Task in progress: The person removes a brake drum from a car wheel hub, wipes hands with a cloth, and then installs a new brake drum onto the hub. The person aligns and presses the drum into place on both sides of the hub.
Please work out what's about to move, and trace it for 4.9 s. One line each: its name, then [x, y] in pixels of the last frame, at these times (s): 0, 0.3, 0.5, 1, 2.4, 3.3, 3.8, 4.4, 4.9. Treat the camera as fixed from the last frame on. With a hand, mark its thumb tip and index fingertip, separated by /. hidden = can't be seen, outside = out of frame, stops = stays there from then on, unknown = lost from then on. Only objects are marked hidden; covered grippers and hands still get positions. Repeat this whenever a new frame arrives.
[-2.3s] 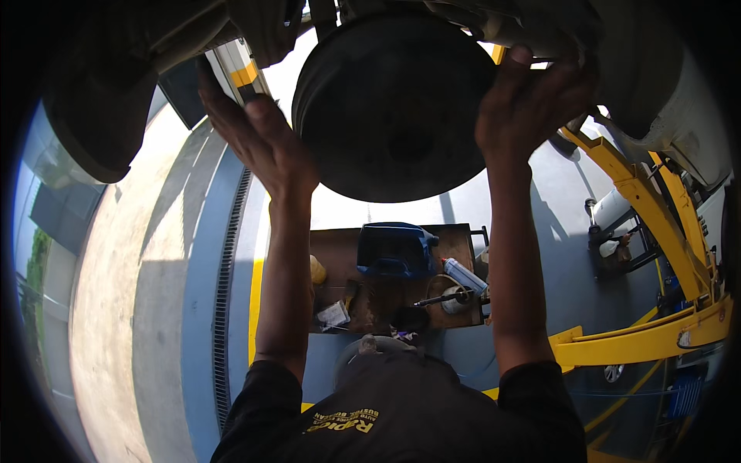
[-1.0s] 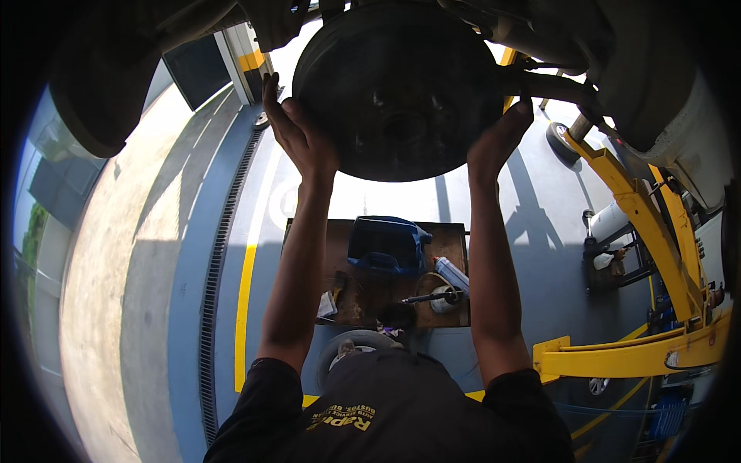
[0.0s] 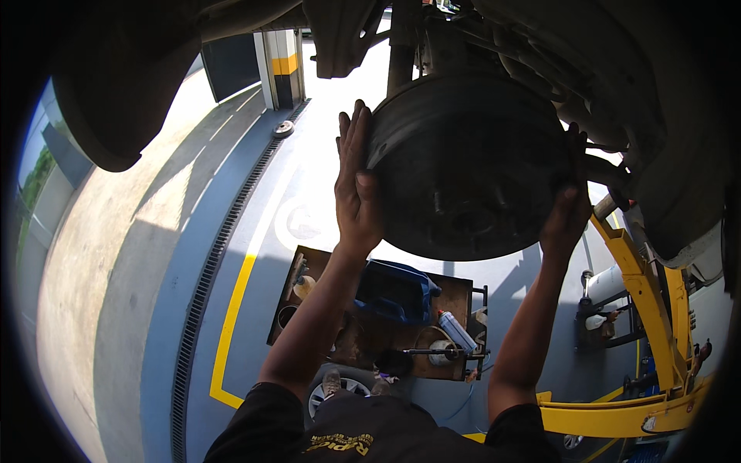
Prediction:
dark round brake drum: [469, 168] [471, 167] [488, 178] [499, 160] [501, 161] [491, 165] [466, 158] [485, 162] [468, 148]
left hand: [367, 173]/[363, 112] [363, 219]/[363, 165] [457, 118]/[469, 93] [311, 221]/[315, 171] [403, 188]/[383, 147] [413, 178]/[384, 133] [568, 197]/[587, 151] [383, 177]/[369, 140] [602, 225]/[616, 194]
right hand: [570, 183]/[567, 138] [563, 150]/[561, 115] [563, 210]/[566, 195] [601, 218]/[600, 188] [561, 194]/[560, 180] [580, 170]/[576, 157] [496, 255]/[492, 243] [570, 211]/[579, 198] [433, 273]/[440, 257]

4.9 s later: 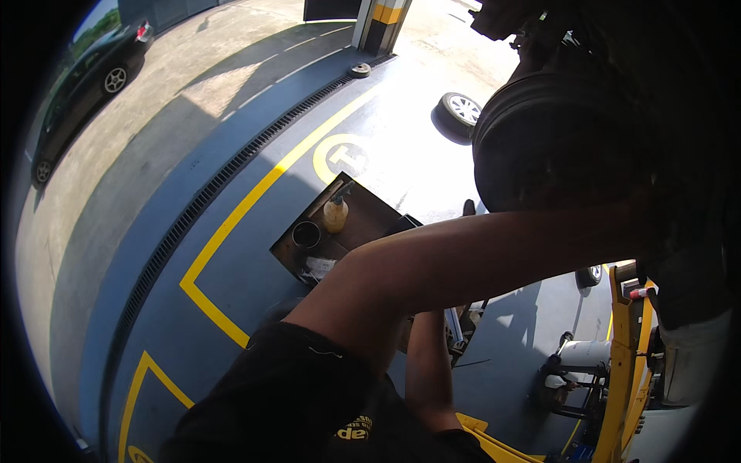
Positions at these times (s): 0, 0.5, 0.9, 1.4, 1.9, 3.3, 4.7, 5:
dirty cloth rag with purple patch: [381, 325] [381, 325] [381, 325] [334, 279] hidden [388, 335] outside outside
left hand: [647, 252]/[662, 237] [364, 264]/[364, 260] [337, 312]/[333, 311] [358, 290]/[358, 290] [326, 301]/[326, 300] [382, 341]/[390, 334] outside outside
right hand: [479, 241]/[486, 232] [457, 419]/[457, 415] [329, 451]/[327, 459] [378, 449]/[378, 449] [219, 418]/[213, 413] [406, 440]/[405, 435] outside outside

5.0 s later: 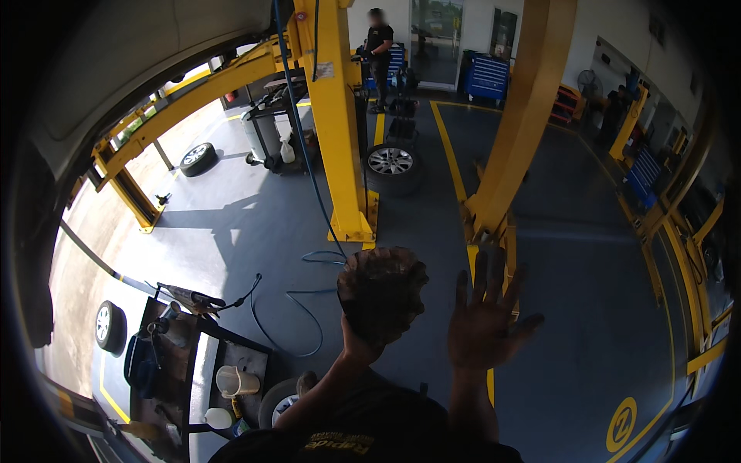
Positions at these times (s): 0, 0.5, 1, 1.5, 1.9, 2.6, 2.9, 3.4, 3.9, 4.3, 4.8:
dirty cloth rag with purple patch: [381, 293] [414, 323] [460, 302] [426, 298] [460, 320] [466, 319] [448, 328] [460, 328] [480, 342] [429, 322] [488, 321]
left hand: [363, 293]/[392, 279] [410, 316]/[426, 307] [436, 299]/[449, 279] [400, 286]/[430, 281] [455, 322]/[456, 301] [449, 319]/[455, 298] [427, 312]/[441, 301] [455, 347]/[456, 318] [420, 339]/[448, 306] [421, 343]/[414, 298] [478, 316]/[485, 286]
right hand: [537, 323]/[504, 266] [469, 363]/[438, 294] [539, 327]/[504, 270] [533, 341]/[493, 287] [536, 363]/[501, 290] [546, 337]/[520, 284] [531, 373]/[475, 300] [529, 378]/[505, 295] [511, 362]/[487, 303] [469, 384]/[433, 317] [567, 348]/[553, 296]

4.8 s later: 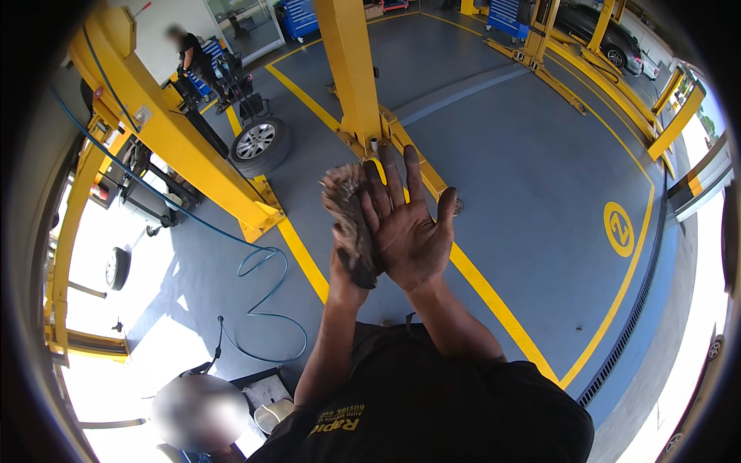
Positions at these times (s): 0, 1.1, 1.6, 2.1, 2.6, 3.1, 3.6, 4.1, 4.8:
dirty cloth rag with purple patch: [351, 222] [390, 257] [273, 219] [253, 264] [267, 406] outside outside outside outside
rusty metal tool cart: [243, 411] [243, 411] [243, 411] [243, 411] [243, 411] [243, 411] [243, 411] [243, 411] outside
left hand: [330, 224]/[329, 192] [365, 284]/[363, 237] [243, 237]/[266, 197] [247, 263]/[256, 240] [272, 423]/[264, 412] outside outside outside outside
right hand: [461, 194]/[399, 154] [373, 216]/[412, 166] [406, 212]/[346, 198] [349, 220]/[299, 234] [265, 399]/[255, 390] outside outside outside outside

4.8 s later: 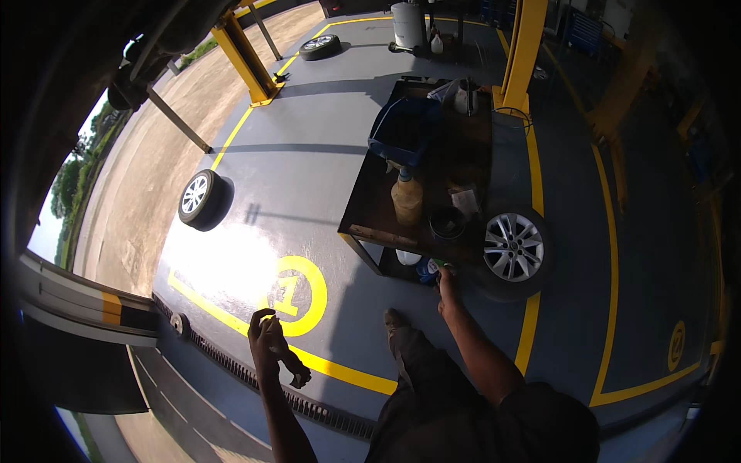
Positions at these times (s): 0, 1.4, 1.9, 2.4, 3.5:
dirty cloth rag with purple patch: [284, 353] [310, 246] [270, 273] [235, 250] [195, 208]
rusty metal tool cart: [426, 168] [404, 184] [344, 179] [321, 172] [293, 176]
left hand: [275, 323]/[277, 317] [299, 221]/[317, 232] [263, 244]/[272, 252] [230, 227]/[237, 230] [189, 188]/[197, 190]
right hand: [442, 268]/[441, 270] [410, 281]/[412, 286] [290, 268]/[294, 280] [334, 194]/[351, 199] [242, 205]/[252, 209]

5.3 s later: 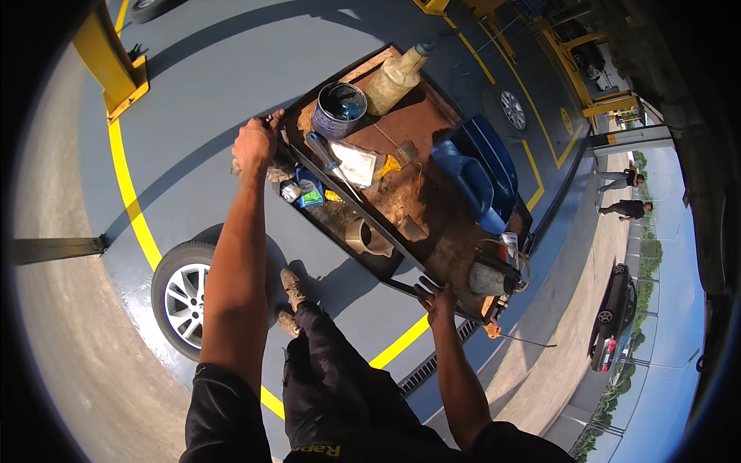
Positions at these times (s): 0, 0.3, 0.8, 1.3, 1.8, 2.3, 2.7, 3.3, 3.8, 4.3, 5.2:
dirty cloth rag with purple patch: [273, 164] [273, 148] [278, 130] [280, 120] [268, 121] [250, 201] [446, 215] [472, 298] [517, 292] [512, 307] [530, 336]
rusty metal tool cart: [405, 185] [409, 190] [423, 183] [424, 180] [424, 179] [442, 184] [466, 189] stops
left hand: [284, 108]/[267, 119] [290, 97]/[267, 112] [293, 84]/[270, 100] [304, 78]/[280, 89] [298, 80]/[267, 92] [224, 145]/[258, 172] [437, 197]/[439, 208] [474, 282]/[441, 250] [512, 271]/[489, 277] [519, 306]/[503, 307] [537, 314]/[516, 322]
right hand: [448, 281]/[427, 277] [434, 291]/[413, 287] [422, 288]/[405, 286] [422, 288]/[404, 284] [414, 272]/[398, 284] [411, 224]/[419, 217] [471, 235]/[470, 232] [502, 294]/[491, 292] [535, 298]/[540, 287] [533, 308]/[510, 297] [546, 331]/[547, 315]

